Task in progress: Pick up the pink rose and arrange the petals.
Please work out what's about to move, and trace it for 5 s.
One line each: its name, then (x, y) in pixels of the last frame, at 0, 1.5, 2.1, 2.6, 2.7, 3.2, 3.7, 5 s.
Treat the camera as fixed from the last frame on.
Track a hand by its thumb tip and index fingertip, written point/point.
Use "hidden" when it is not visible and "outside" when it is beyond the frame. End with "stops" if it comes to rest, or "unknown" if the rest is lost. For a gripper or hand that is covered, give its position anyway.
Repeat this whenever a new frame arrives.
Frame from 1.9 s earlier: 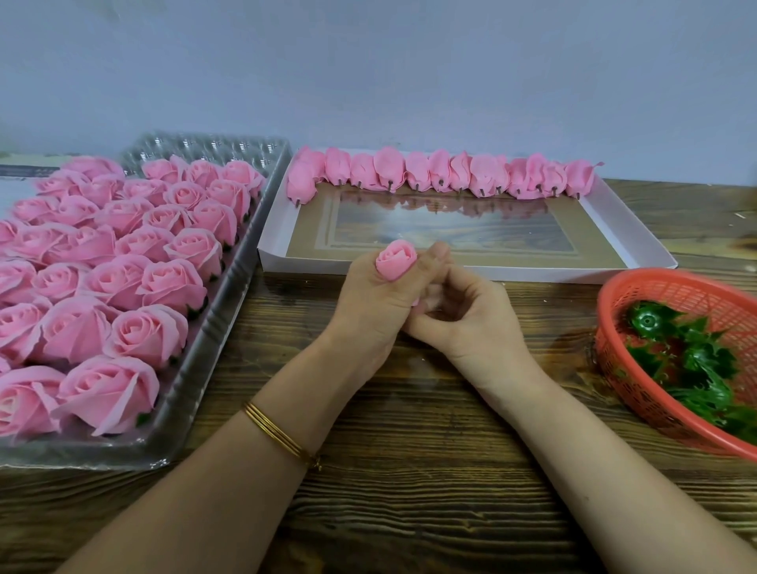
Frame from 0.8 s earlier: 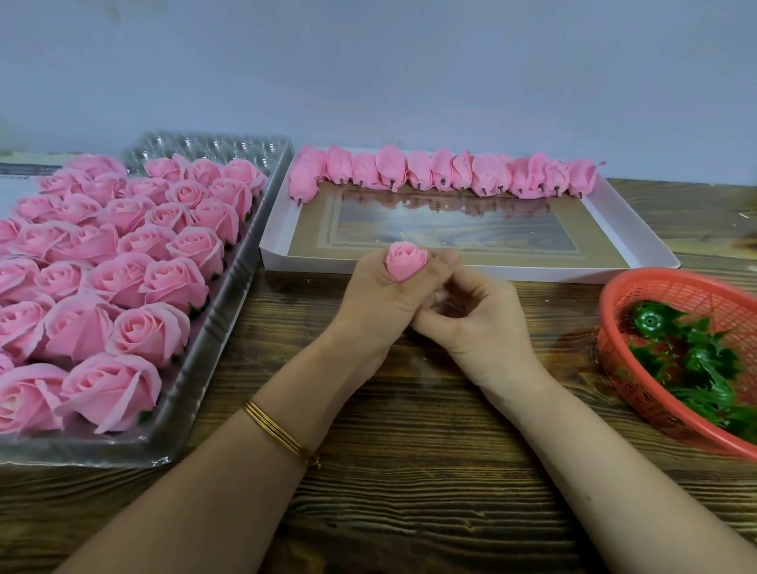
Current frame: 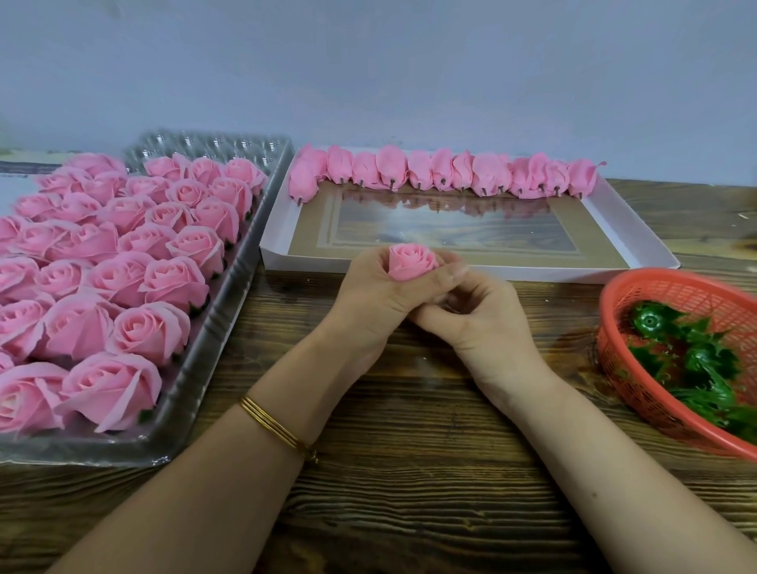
pink rose: (410, 262) (417, 286) (382, 254) (391, 256) (393, 257) (401, 257) (404, 256) (408, 263)
left hand: (457, 281)/(454, 272) (460, 287)/(445, 289) (426, 232)/(419, 263) (439, 238)/(430, 263) (442, 238)/(437, 261) (453, 258)/(455, 265) (450, 261)/(463, 273) (483, 296)/(445, 305)
right hand: (403, 310)/(404, 275) (430, 276)/(427, 273) (392, 311)/(410, 274) (390, 310)/(399, 264) (392, 307)/(400, 270) (398, 302)/(399, 286) (398, 302)/(395, 296) (399, 298)/(393, 309)

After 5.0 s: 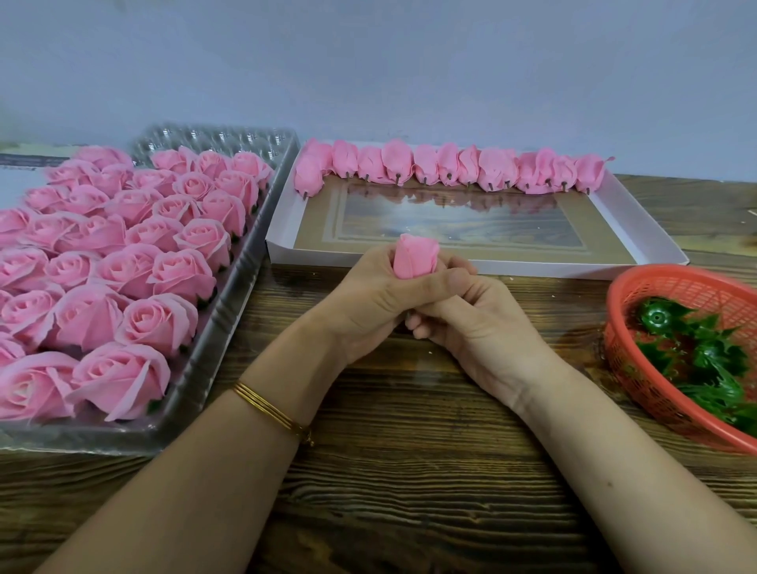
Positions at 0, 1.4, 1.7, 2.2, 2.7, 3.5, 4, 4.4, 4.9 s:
pink rose: (415, 257) (406, 261) (422, 279) (422, 281) (423, 284) (405, 255) (408, 255) (411, 258) (418, 268)
left hand: (491, 289)/(452, 299) (446, 261)/(434, 276) (466, 290)/(462, 270) (465, 292)/(469, 270) (466, 294)/(470, 286) (450, 242)/(447, 260) (466, 251)/(457, 262) (465, 259)/(458, 266) (452, 269)/(434, 288)
right hand: (405, 292)/(399, 302) (449, 270)/(452, 262) (428, 266)/(440, 261) (429, 268)/(430, 267) (426, 274)/(430, 267) (401, 303)/(414, 273) (405, 307)/(405, 296) (408, 310)/(407, 297) (439, 261)/(431, 267)

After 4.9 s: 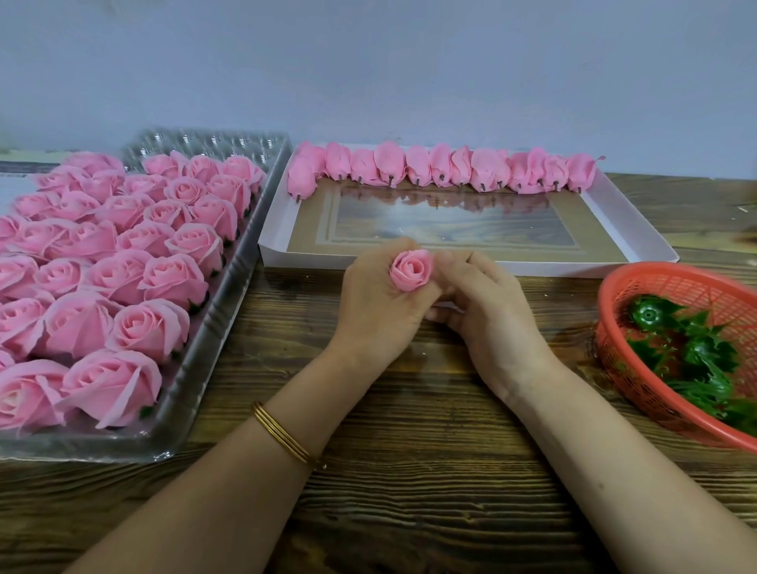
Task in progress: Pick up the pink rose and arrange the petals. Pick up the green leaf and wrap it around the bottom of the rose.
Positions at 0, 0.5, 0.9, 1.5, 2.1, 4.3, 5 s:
pink rose: (410, 270) (414, 280) (416, 276) (403, 266) (387, 258) (385, 256) (371, 247)
green plastic leaf calyx: (652, 312) (652, 312) (652, 312) (652, 312) hidden (614, 238) (442, 290)
left hand: (444, 270)/(426, 289) (458, 274)/(436, 285) (456, 271)/(436, 285) (446, 262)/(406, 290) (433, 255)/(413, 267) (431, 253)/(413, 264) (408, 223)/(409, 258)
right hand: (431, 262)/(423, 268) (411, 270)/(419, 275) (421, 261)/(418, 273) (569, 222)/(579, 211) (654, 332)/(608, 318) (648, 235)/(605, 232) (435, 290)/(421, 280)

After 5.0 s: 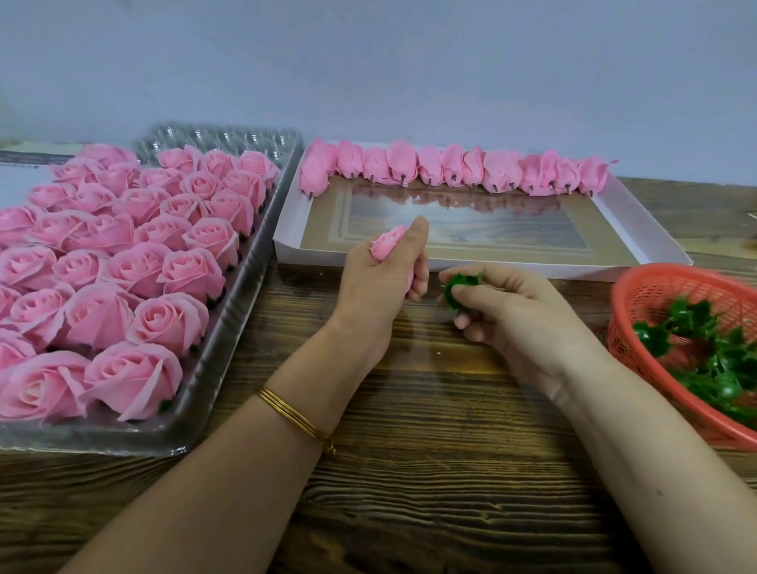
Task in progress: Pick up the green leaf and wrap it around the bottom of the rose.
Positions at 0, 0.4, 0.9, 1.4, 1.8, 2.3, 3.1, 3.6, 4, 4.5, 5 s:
pink rose: (389, 246) (403, 257) (414, 259) (417, 259) (418, 259) (419, 260) (412, 256) stops
green plastic leaf calyx: (460, 290) (448, 296) (435, 296) (434, 287) (434, 283) (434, 284) (426, 282) stops
left hand: (426, 223)/(428, 258) (418, 214)/(431, 257) (426, 212)/(440, 262) (422, 210)/(445, 253) (424, 210)/(451, 253) (427, 212)/(453, 256) (417, 206)/(443, 250) (411, 204)/(436, 245) (417, 207)/(442, 251) (410, 203)/(433, 247) (414, 205)/(440, 249)
right hand: (451, 290)/(437, 280) (451, 278)/(430, 277) (443, 291)/(420, 284) (438, 283)/(425, 272) (437, 293)/(421, 266) (431, 301)/(428, 268) (438, 290)/(421, 279) (428, 295)/(422, 283) (432, 299)/(423, 288) (437, 290)/(424, 284) (430, 297)/(420, 287)

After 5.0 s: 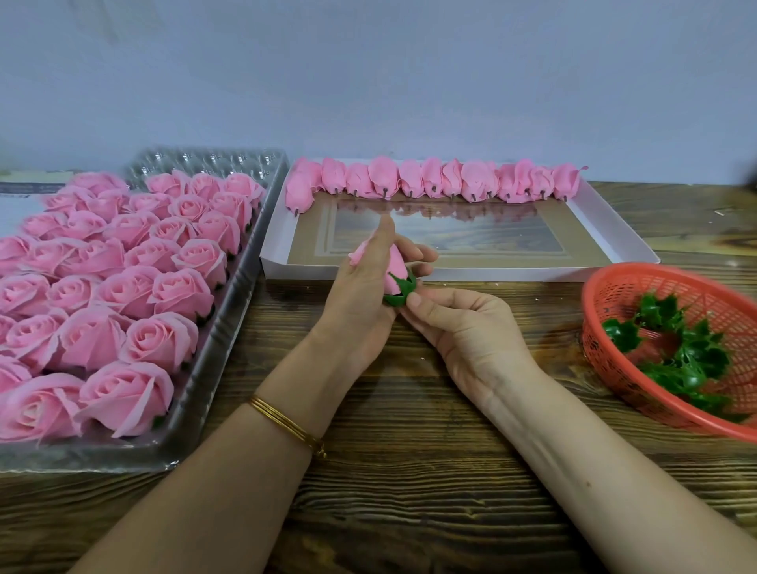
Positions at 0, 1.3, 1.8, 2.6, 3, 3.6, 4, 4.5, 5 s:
left hand: (392, 219)/(417, 259) (387, 219)/(415, 255) (386, 219)/(418, 253) (387, 216)/(419, 252) (386, 218)/(417, 252) (403, 221)/(439, 256) (413, 224)/(454, 246) (415, 223)/(451, 236) (417, 228)/(455, 236)
right hand: (410, 305)/(401, 296) (413, 289)/(406, 288) (404, 305)/(396, 288) (413, 293)/(405, 290) (412, 298)/(397, 291) (407, 304)/(399, 289) (415, 302)/(405, 281) (416, 292)/(394, 279) (415, 298)/(397, 278)

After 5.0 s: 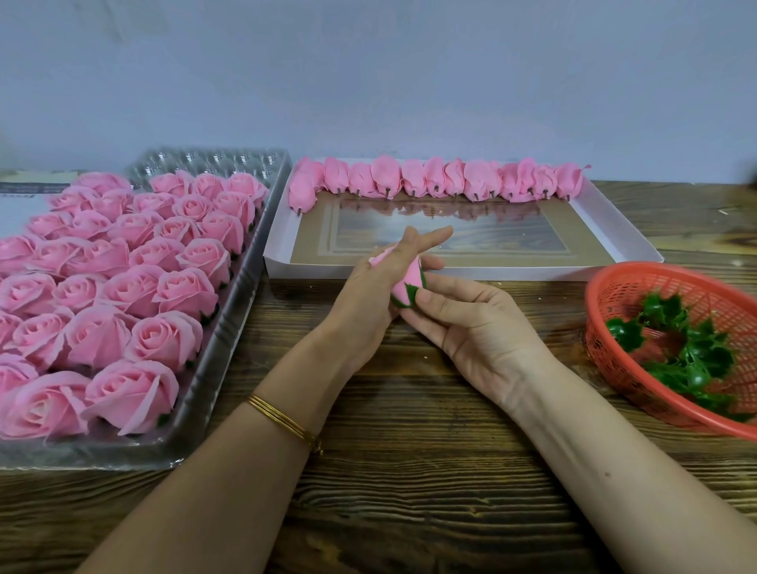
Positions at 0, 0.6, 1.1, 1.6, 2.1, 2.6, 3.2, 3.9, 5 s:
pink rose: (406, 272) (408, 277) (415, 258) (408, 262) (402, 263) (403, 271) (428, 292) (439, 291) (440, 312)
left hand: (420, 227)/(458, 235) (429, 238)/(459, 239) (451, 273)/(441, 269) (461, 282)/(464, 278) (460, 286)/(457, 286) (451, 291)/(455, 293) (470, 298)/(461, 303) (458, 312)/(457, 305) (470, 361)/(438, 350)
right hand: (419, 297)/(400, 277) (415, 303)/(404, 289) (416, 288)/(422, 281) (405, 301)/(438, 269) (409, 307)/(416, 265) (422, 318)/(421, 270) (433, 264)/(423, 254) (407, 296)/(398, 271) (443, 296)/(420, 284)

